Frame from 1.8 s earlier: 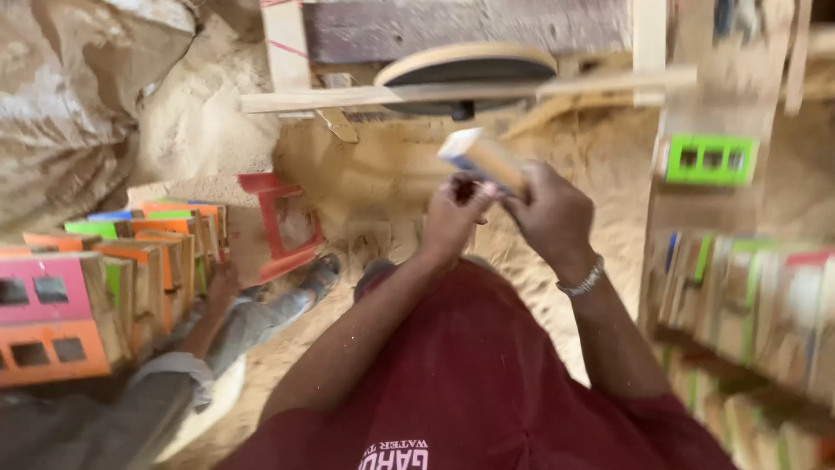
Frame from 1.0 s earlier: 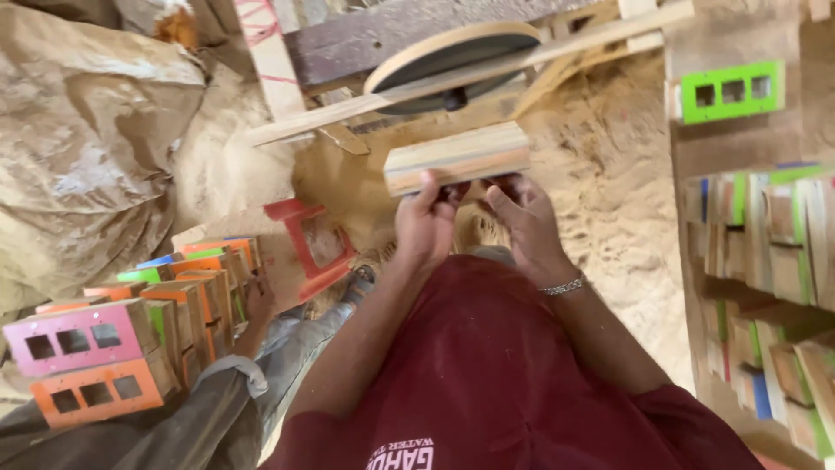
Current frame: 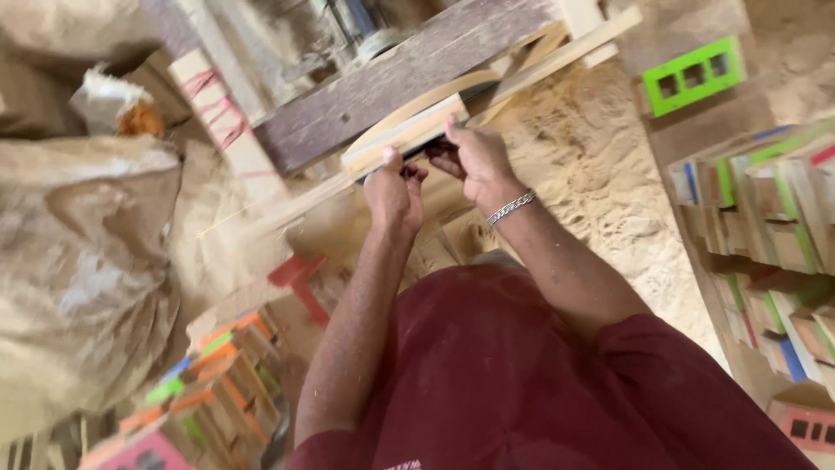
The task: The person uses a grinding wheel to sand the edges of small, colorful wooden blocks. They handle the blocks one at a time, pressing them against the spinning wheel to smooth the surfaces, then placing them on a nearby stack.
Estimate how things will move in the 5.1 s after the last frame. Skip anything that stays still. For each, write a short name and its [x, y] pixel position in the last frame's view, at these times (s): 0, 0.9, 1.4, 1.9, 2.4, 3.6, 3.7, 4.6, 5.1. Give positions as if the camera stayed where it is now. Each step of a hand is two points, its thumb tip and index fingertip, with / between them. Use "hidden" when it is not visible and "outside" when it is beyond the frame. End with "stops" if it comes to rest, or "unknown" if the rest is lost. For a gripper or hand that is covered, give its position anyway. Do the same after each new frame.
blue-faced wooden block with three square holes: [406, 136] [502, 115] [654, 270] [637, 264] [624, 250] [596, 269] [609, 275] [673, 152] [717, 127]
green-faced wooden block with three square holes: [693, 76] [693, 76] [693, 76] [693, 76] [693, 76] [704, 90] [685, 77] [486, 308] [540, 303]
left hand: [384, 153]/[390, 151] [510, 142]/[498, 138] [635, 254]/[631, 266] [605, 247]/[603, 254] [597, 233]/[597, 242] [644, 132]/[660, 94] [638, 118]/[645, 93] [466, 339]/[450, 341] [520, 346]/[512, 321]
right hand: [440, 118]/[431, 127] [585, 120]/[533, 124] [725, 315]/[679, 301] unknown

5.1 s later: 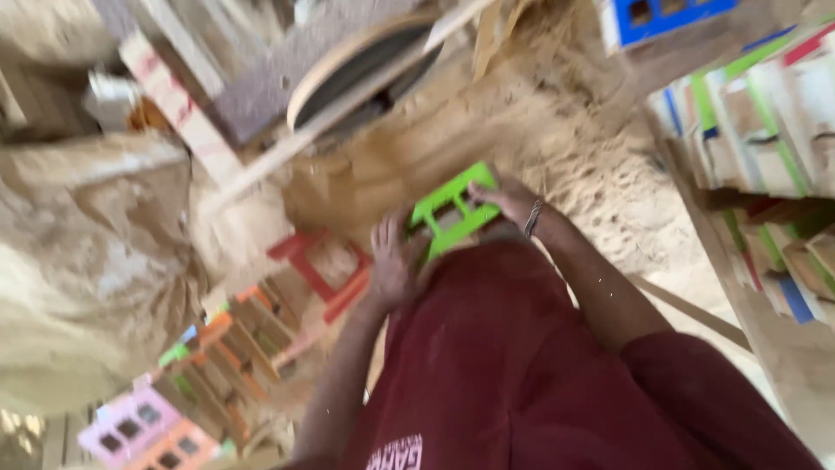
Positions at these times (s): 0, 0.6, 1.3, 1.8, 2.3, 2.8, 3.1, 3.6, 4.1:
green-faced wooden block with three square holes: [453, 211] [386, 181] [341, 124] [371, 93] [415, 64] [452, 86] [386, 139] [326, 114] [399, 68]
left hand: [438, 258]/[425, 232] [362, 210]/[370, 199] [322, 163]/[346, 170] [349, 140]/[369, 145] [397, 106]/[405, 116] [424, 126]/[422, 115] [370, 175]/[363, 161] [311, 152]/[321, 158] [329, 105]/[346, 116]
right hand: [471, 188]/[466, 179] [448, 154]/[439, 149] [400, 90]/[408, 118] [432, 67]/[431, 89] [483, 30]/[481, 68] [534, 33]/[504, 27] [463, 96]/[445, 92] [374, 85]/[374, 105] [410, 19]/[410, 71]

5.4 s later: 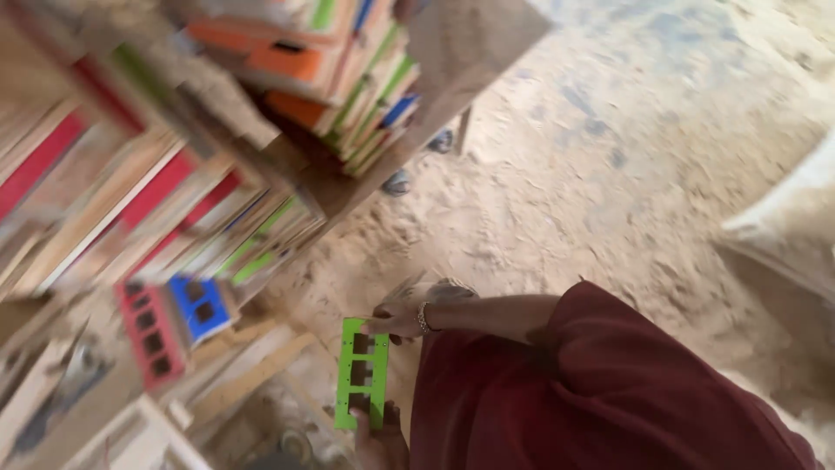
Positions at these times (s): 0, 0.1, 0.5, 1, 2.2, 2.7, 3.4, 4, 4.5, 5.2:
green-faced wooden block with three square holes: [361, 373] [371, 367] [390, 343] [379, 344] [375, 323] [381, 339] [393, 380] [392, 419] outside outside
left hand: [350, 410]/[364, 394] [356, 405]/[370, 390] [375, 373]/[390, 368] [370, 375]/[384, 368] [362, 351]/[378, 341] [370, 369]/[381, 362] [380, 420]/[383, 402] [411, 468]/[386, 463] outside outside
right hand: [364, 328]/[382, 334] [376, 321]/[393, 329] [487, 193]/[479, 200] [574, 2]/outside [471, 62]/[474, 38] [587, 53]/[598, 50] [391, 340]/[395, 338] [399, 377]/[387, 362] [345, 469]/[359, 455] [316, 443]/[345, 425]

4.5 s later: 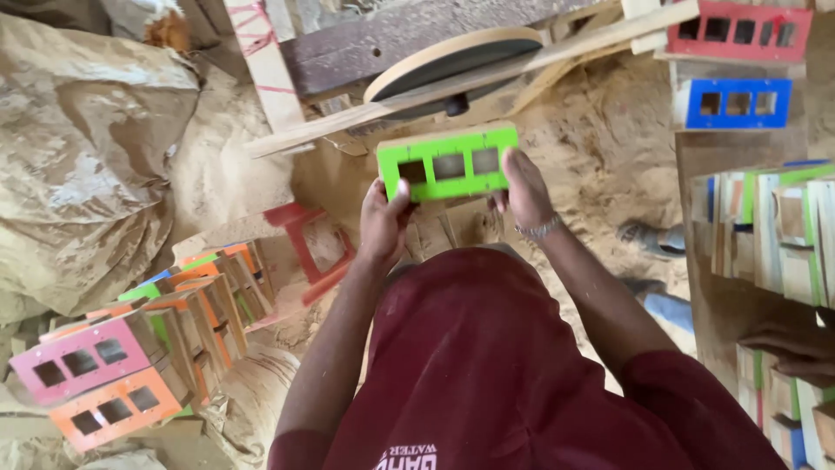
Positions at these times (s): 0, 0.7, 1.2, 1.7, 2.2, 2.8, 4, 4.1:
green-faced wooden block with three square holes: [447, 163] [414, 109] [490, 86] [527, 50] [466, 168] [456, 129] [501, 97] [506, 92]
left hand: [402, 184]/[403, 175] [366, 129]/[379, 140] [442, 105]/[443, 118] [485, 62]/[481, 84] [449, 181]/[426, 149] [435, 113]/[454, 117] [482, 79]/[486, 96] [486, 75]/[489, 92]
right hand: [508, 153]/[485, 158] [468, 87]/[462, 121] [546, 52]/[529, 70] [586, 16]/[565, 49] [474, 164]/[487, 137] [472, 102]/[455, 126] [516, 61]/[502, 89] [519, 57]/[506, 83]

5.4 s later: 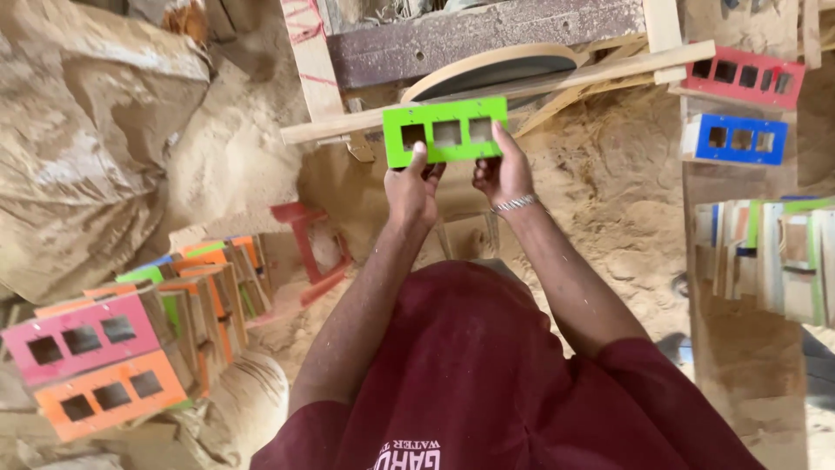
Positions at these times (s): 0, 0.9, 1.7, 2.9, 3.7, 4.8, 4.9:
green-faced wooden block with three square holes: [446, 131] [457, 130] [493, 109] [494, 198] [461, 163] [552, 128] [554, 144]
left hand: [420, 147]/[418, 139] [438, 145]/[437, 138] [476, 125]/[474, 121] [480, 200]/[473, 166] [451, 153]/[455, 158] [542, 121]/[530, 138] [542, 137]/[515, 137]
right hand: [499, 122]/[484, 142] [522, 119]/[500, 143] [559, 101]/[534, 117] [508, 195]/[520, 166] [480, 139]/[468, 161] [568, 112]/[554, 133] [560, 131]/[566, 142]

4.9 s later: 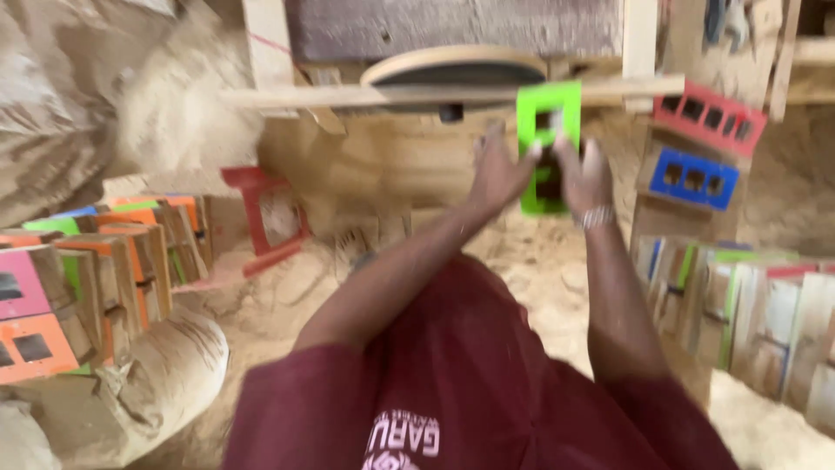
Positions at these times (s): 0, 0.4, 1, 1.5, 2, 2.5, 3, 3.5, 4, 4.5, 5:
blue-faced wooden block with three square holes: [693, 179] [693, 179] [693, 179] [693, 179] [693, 179] [693, 179] [716, 199] [584, 248] [606, 310] [645, 309] [612, 354]
green-faced wooden block with three square holes: [548, 146] [474, 166] [450, 89] [493, 78] [538, 68] [594, 275] [607, 360] [633, 352] [606, 354] [623, 341] [620, 389]
left hand: [536, 139]/[510, 135] [453, 170]/[458, 176] [420, 88]/[435, 95] [459, 85]/[469, 98] [490, 65]/[500, 82] [511, 229]/[509, 235] [630, 195]/[656, 173] [523, 244]/[524, 236] [551, 311]/[556, 286] [589, 318]/[607, 293] [525, 339]/[535, 324]
right hand: [555, 135]/[561, 145] [488, 176]/[509, 146] [507, 84]/[486, 92] [546, 80]/[529, 93] [592, 74]/[560, 87] [601, 300]/[573, 275] [589, 354]/[606, 358] [586, 346]/[603, 351] [553, 348]/[564, 353] [573, 333]/[584, 335] [568, 357]/[581, 365]

